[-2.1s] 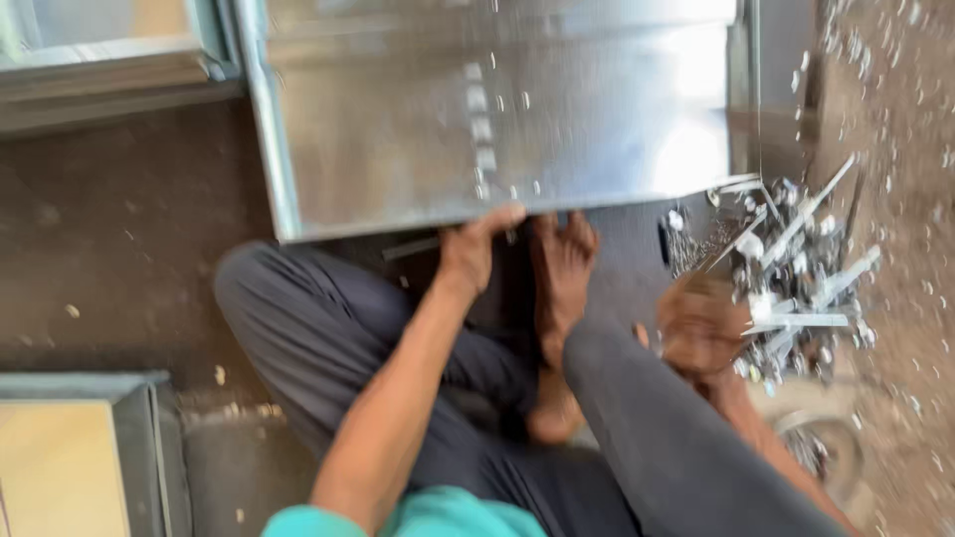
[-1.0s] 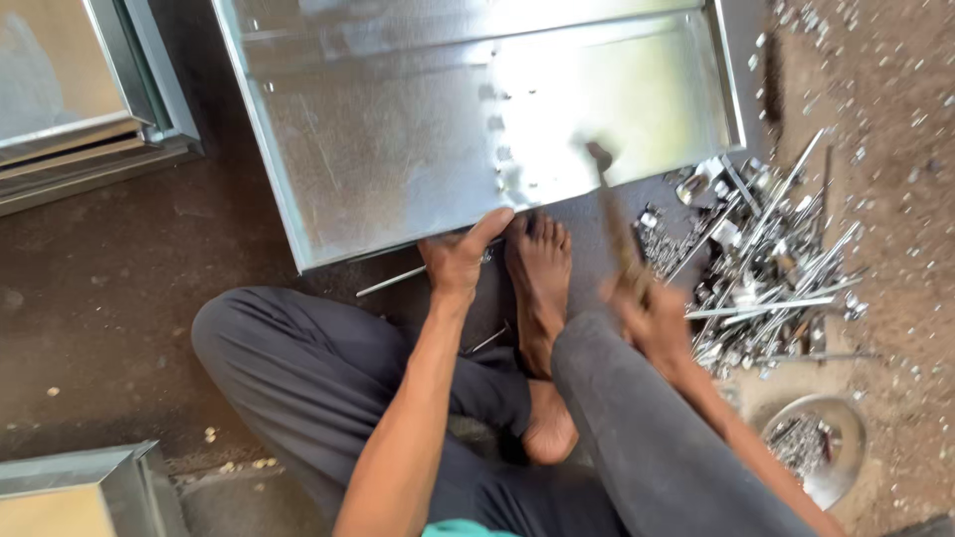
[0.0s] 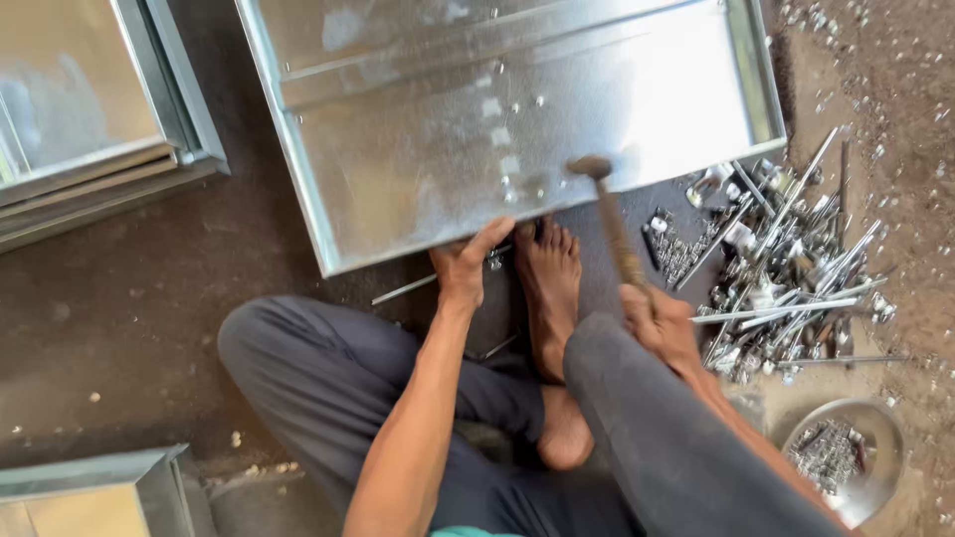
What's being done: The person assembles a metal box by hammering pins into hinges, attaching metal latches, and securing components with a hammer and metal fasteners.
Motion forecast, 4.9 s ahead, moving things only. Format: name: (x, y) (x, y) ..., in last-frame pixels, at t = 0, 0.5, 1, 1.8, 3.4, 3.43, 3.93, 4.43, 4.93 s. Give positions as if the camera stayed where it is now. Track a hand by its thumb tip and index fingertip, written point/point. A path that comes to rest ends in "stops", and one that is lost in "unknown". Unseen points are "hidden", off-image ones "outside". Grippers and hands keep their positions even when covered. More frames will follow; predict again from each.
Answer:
shiny sheet metal box lid: (495, 57) (489, 64) (489, 64) (489, 64) outside outside outside outside (530, 86)
wooden-handled hammer: (619, 242) (655, 314) (608, 304) stops
small metal latch bracket: hidden hidden hidden (636, 238) (556, 82) (557, 49) outside outside hidden
left hand: (503, 227)/(480, 199) (512, 240)/(505, 235) (669, 233)/(686, 228) (631, 247)/(627, 240) (452, 36)/outside unknown
right hand: (526, 247)/(534, 227) (555, 281)/(560, 268) (729, 244)/(734, 237) (690, 236)/(687, 233) (576, 126)/(584, 94) (569, 96)/(578, 63) outside outside (589, 179)/(566, 191)

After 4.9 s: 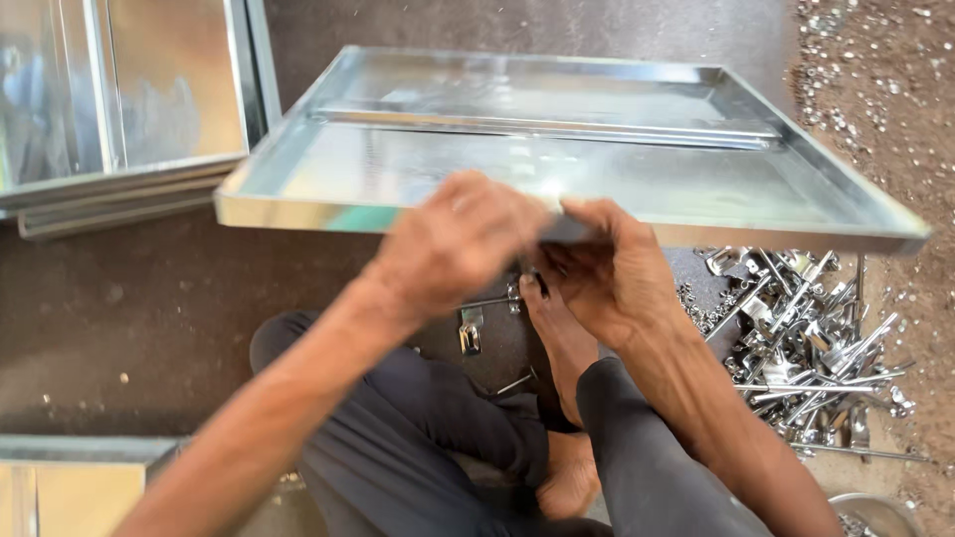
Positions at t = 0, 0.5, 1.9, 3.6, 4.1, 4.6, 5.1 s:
shiny sheet metal box lid: (549, 142) (548, 145) (548, 143) hidden hidden (531, 65) (579, 76)
left hand: (503, 231)/(535, 211) (507, 269)/(498, 255) (510, 269)/(507, 261) (490, 32)/(482, 88) (472, 38)/(472, 85) unknown
right hand: (580, 192)/(561, 203) (568, 264)/(564, 266) (569, 257)/(572, 263) outside/(592, 31) outside/(596, 36) outside/(586, 30) (575, 37)/(546, 68)

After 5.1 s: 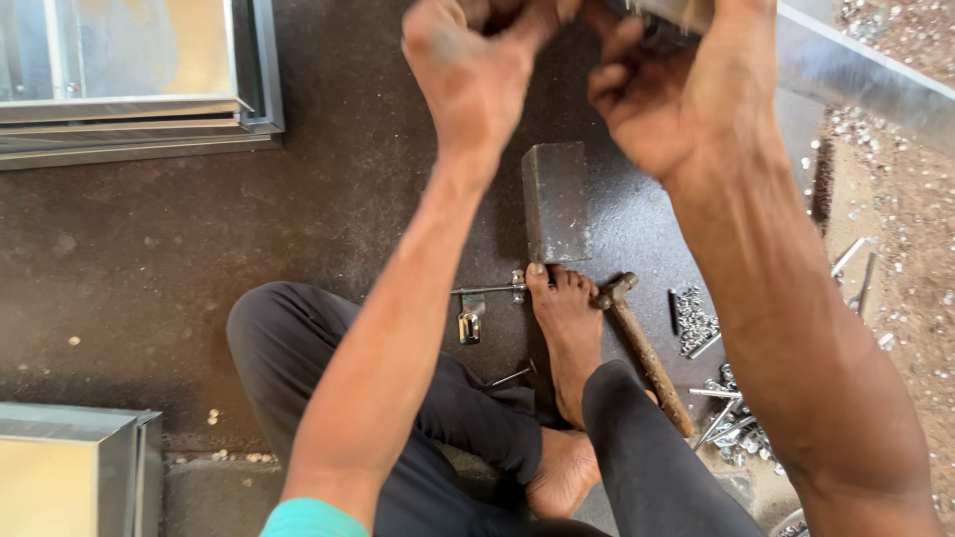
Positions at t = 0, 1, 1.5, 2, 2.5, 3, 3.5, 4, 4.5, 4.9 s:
shiny sheet metal box lid: (664, 22) (593, 88) (559, 125) (554, 128) (577, 122) (569, 127) (575, 128) (575, 126) (573, 119) (573, 137)
wooden-handled hammer: (646, 355) (646, 355) (646, 355) (646, 355) (650, 330) (625, 316) (608, 285) (599, 287) (807, 425) (655, 375)
right hand: outside/(660, 3) (632, 197)/(620, 201) (627, 277)/(645, 265) (615, 279)/(631, 278) (647, 360)/(660, 339) (647, 367)/(637, 358) (626, 342)/(624, 342) (620, 346)/(618, 343) (551, 313)/(555, 286) (672, 410)/(680, 417)

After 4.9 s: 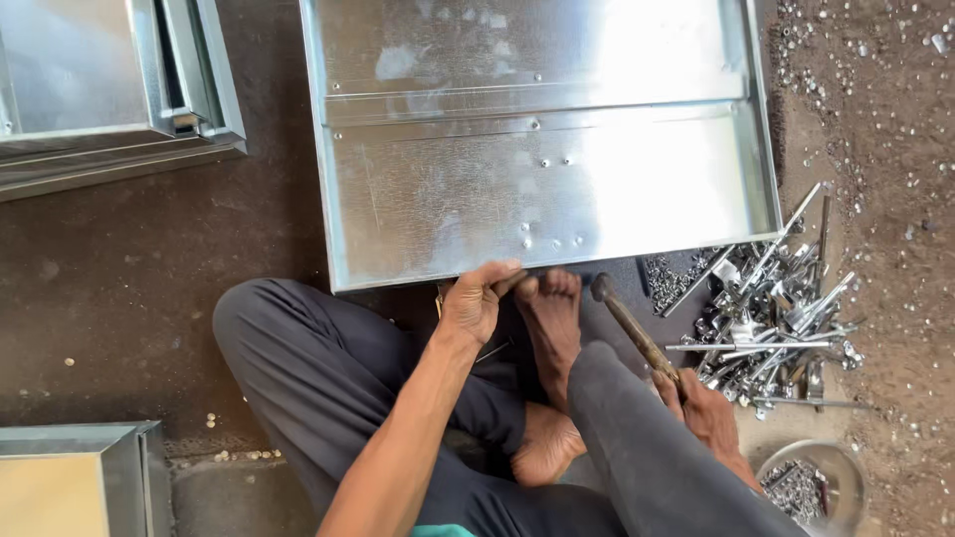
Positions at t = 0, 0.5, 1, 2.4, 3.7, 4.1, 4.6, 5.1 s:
shiny sheet metal box lid: (537, 110) (593, 40) (548, 66) (545, 47) (560, 59) (561, 50) (558, 34) (580, 53)
wooden-handled hammer: (642, 340) hidden hidden (619, 285) (599, 247) (602, 252) (648, 272) (611, 267)
left hand: (510, 262)/(498, 254) (521, 140)/(518, 148) (510, 203)/(503, 205) (412, 162)/(384, 152) (420, 160)/(375, 143) (425, 163)/(371, 155) (419, 165)/(373, 155) (418, 160)/(475, 68)
right hand: (662, 372)/(671, 378) (501, 195)/(504, 179) (547, 219)/(546, 193) (633, 317)/(651, 305) (626, 282)/(620, 272) (612, 289)/(611, 278) (644, 319)/(638, 331) (636, 292)/(651, 275)

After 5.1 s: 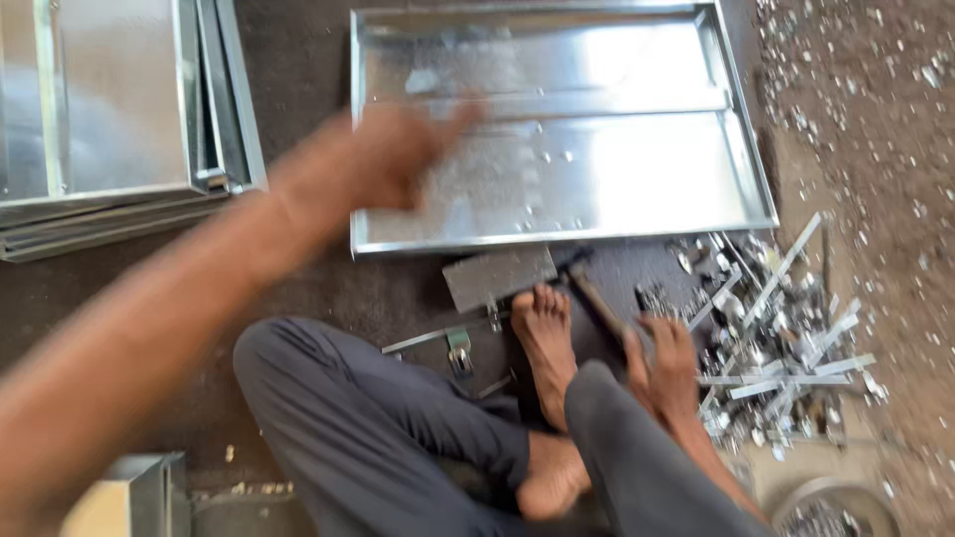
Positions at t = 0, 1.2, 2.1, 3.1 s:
shiny sheet metal box lid: (549, 119) (614, 139) (522, 143) (522, 143)
wooden-handled hammer: (604, 313) (633, 356) stops
small metal latch bracket: hidden (470, 115) (432, 174) (432, 174)
metal latch rod with hasp: (448, 331) (448, 331) (398, 282) (506, 131)
left hand: (409, 216)/(459, 136) (452, 284)/(462, 289) (420, 284)/(434, 257) (561, 125)/(566, 130)
right hand: (627, 336)/(641, 319) (692, 291)/(667, 279) (581, 342)/(565, 347) (695, 311)/(692, 313)

